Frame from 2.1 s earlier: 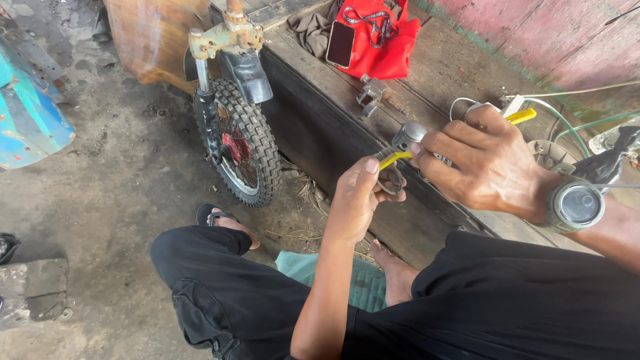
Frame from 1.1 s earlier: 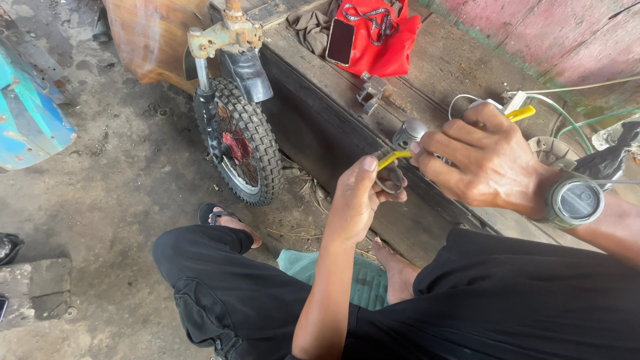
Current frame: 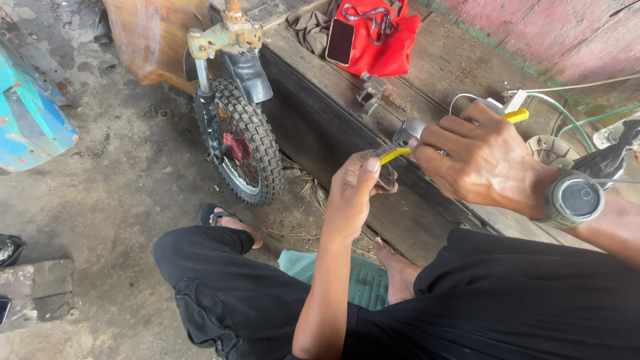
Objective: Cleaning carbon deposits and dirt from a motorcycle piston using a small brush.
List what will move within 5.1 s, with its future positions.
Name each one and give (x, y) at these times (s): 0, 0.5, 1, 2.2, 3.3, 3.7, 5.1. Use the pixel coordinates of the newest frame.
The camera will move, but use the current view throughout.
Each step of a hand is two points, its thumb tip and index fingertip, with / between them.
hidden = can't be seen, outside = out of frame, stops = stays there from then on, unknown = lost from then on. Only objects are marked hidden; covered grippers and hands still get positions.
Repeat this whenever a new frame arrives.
small yellow wire brush: (408, 151) (406, 153) (410, 158) (458, 190) (499, 142) (510, 135) (440, 143)
silver motorcycle piston: (408, 133) (408, 133) (408, 133) (408, 133) (408, 133) (408, 133) (391, 199)
small dark metal ring: (385, 174) (379, 172) (377, 172) (409, 188) hidden hidden hidden
left hand: (375, 161)/(388, 158) (372, 161)/(381, 155) (375, 164)/(377, 151) (436, 210)/(426, 175) (418, 134)/(400, 101) (425, 157)/(411, 118) (391, 189)/(385, 159)
right hand: (423, 143)/(427, 152) (419, 147)/(427, 154) (423, 152)/(436, 163) (451, 205)/(447, 202) (489, 148)/(488, 148) (495, 138)/(496, 146) (428, 144)/(423, 137)

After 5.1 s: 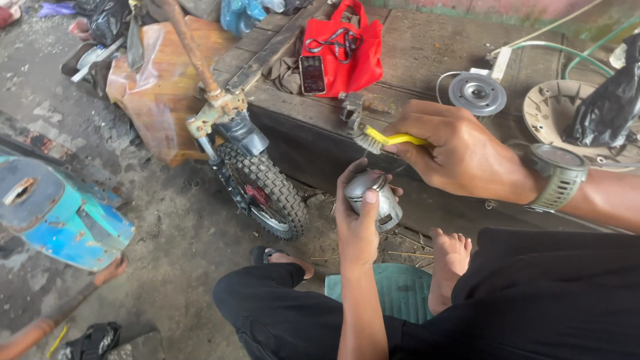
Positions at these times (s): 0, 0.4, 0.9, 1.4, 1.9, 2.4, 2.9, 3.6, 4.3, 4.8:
small yellow wire brush: (402, 139) (416, 153) (395, 172) (414, 180) (409, 179) (407, 176) (409, 171) (405, 174) (398, 173) (385, 166)
silver motorcycle piston: (375, 200) (390, 207) (369, 214) (371, 212) (366, 201) (365, 198) (364, 202) (361, 201) (356, 203) (354, 203)
left hand: (371, 191)/(367, 163) (392, 197)/(379, 163) (369, 205)/(364, 165) (380, 208)/(367, 178) (386, 213)/(350, 169) (385, 208)/(344, 160) (357, 203)/(348, 165) (346, 204)/(348, 164) (348, 201)/(345, 170) (342, 199)/(342, 170)
right hand: (391, 143)/(386, 138) (406, 147)/(389, 143) (387, 177)/(369, 172) (405, 188)/(388, 189) (416, 178)/(386, 186) (413, 173)/(381, 182) (399, 176)/(379, 176) (404, 165)/(376, 177) (382, 193)/(371, 185) (371, 196)/(357, 171)

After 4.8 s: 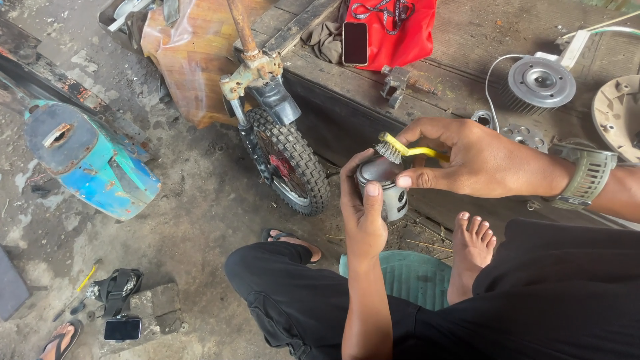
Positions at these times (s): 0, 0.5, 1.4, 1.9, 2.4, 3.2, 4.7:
small yellow wire brush: (420, 151) (419, 156) (417, 161) (414, 164) (422, 160) (427, 166) (423, 167)
left hand: (371, 185)/(372, 155) (391, 191)/(373, 155) (386, 195)/(362, 159) (382, 192)/(364, 159) (370, 187)/(368, 158) (362, 183)/(372, 157) (358, 183)/(372, 164)
right hand: (403, 183)/(388, 156) (407, 188)/(391, 151) (406, 192)/(385, 151) (406, 189)/(387, 152) (403, 181)/(384, 164) (419, 167)/(401, 180) (403, 187)/(399, 181)

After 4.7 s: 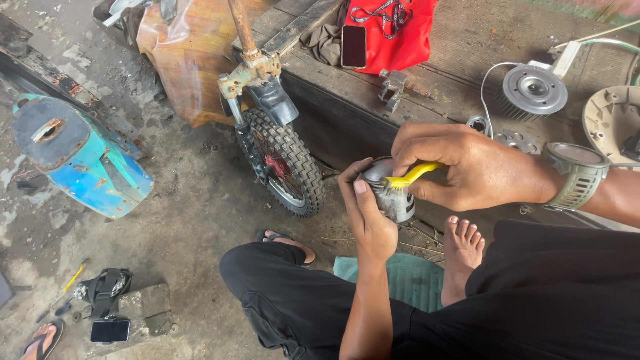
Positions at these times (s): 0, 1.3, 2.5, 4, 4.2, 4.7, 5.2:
small yellow wire brush: (422, 169) (413, 166) (416, 156) (423, 147) (419, 147) (419, 141) (409, 156)
silver motorcycle piston: (390, 193) (377, 190) (380, 187) (386, 186) (384, 185) (385, 182) (384, 180)
left hand: (357, 184)/(371, 166) (384, 199)/(356, 169) (383, 196)/(356, 168) (366, 189)/(362, 163) (369, 186)/(361, 161) (386, 189)/(369, 147) (395, 182)/(368, 144)
right hand: (403, 188)/(399, 182) (399, 195)/(377, 157) (402, 192)/(389, 183) (408, 180)/(383, 157) (404, 176)/(408, 174) (408, 158)/(396, 135) (414, 160)/(413, 159)

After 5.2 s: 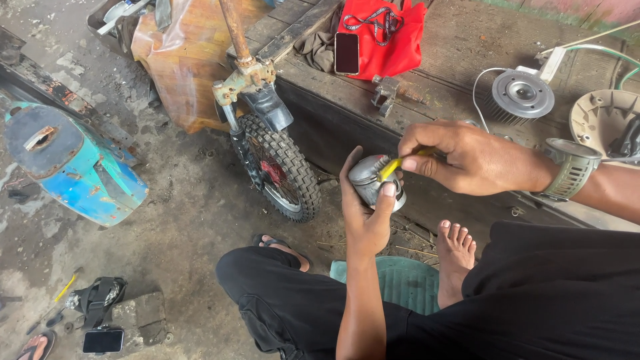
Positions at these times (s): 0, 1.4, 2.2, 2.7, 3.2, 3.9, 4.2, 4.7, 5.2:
small yellow wire brush: (402, 161) (405, 163) (402, 154) (400, 156) (402, 152) (401, 156) (403, 153) (392, 171) (421, 134)
silver motorcycle piston: (378, 184) (366, 181) (367, 180) (370, 178) (367, 180) (366, 179) (365, 179) (369, 180) (372, 187)
left hand: (389, 186)/(361, 149) (389, 185)/(350, 155) (389, 181)/(351, 152) (391, 185)/(354, 151) (394, 182)/(350, 150) (394, 182)/(346, 151) (394, 183)/(346, 151) (397, 184)/(352, 151) (340, 182)/(364, 147)
right hand: (407, 164)/(406, 164) (395, 174)/(411, 174) (403, 154)/(413, 154) (402, 158)/(413, 159) (403, 154)/(412, 153) (403, 157)/(419, 159) (403, 154)/(417, 154) (392, 171)/(407, 174) (411, 141)/(418, 131)

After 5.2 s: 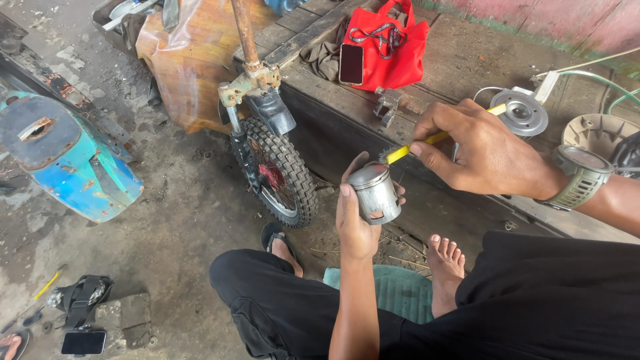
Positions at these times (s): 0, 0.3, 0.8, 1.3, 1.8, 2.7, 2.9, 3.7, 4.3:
small yellow wire brush: (425, 143) (422, 151) (423, 155) (423, 158) (423, 154) (422, 160) (420, 164) (416, 151) (403, 174)
silver motorcycle piston: (375, 193) (374, 195) (374, 198) (371, 199) (370, 200) (372, 204) (372, 211) (362, 181) (361, 180)
left hand: (344, 187)/(367, 154) (341, 187)/(369, 155) (345, 191)/(373, 157) (348, 195)/(371, 158) (351, 196)/(369, 159) (348, 197)/(375, 160) (340, 195)/(381, 171) (330, 180)/(360, 159) (330, 183)/(360, 157)
right hand: (415, 150)/(422, 140) (410, 160)/(416, 154) (409, 167)/(412, 161) (410, 169)/(416, 166) (410, 166)/(412, 162) (411, 172)/(415, 170) (408, 177)/(410, 171) (419, 161)/(402, 149) (436, 168)/(409, 171)

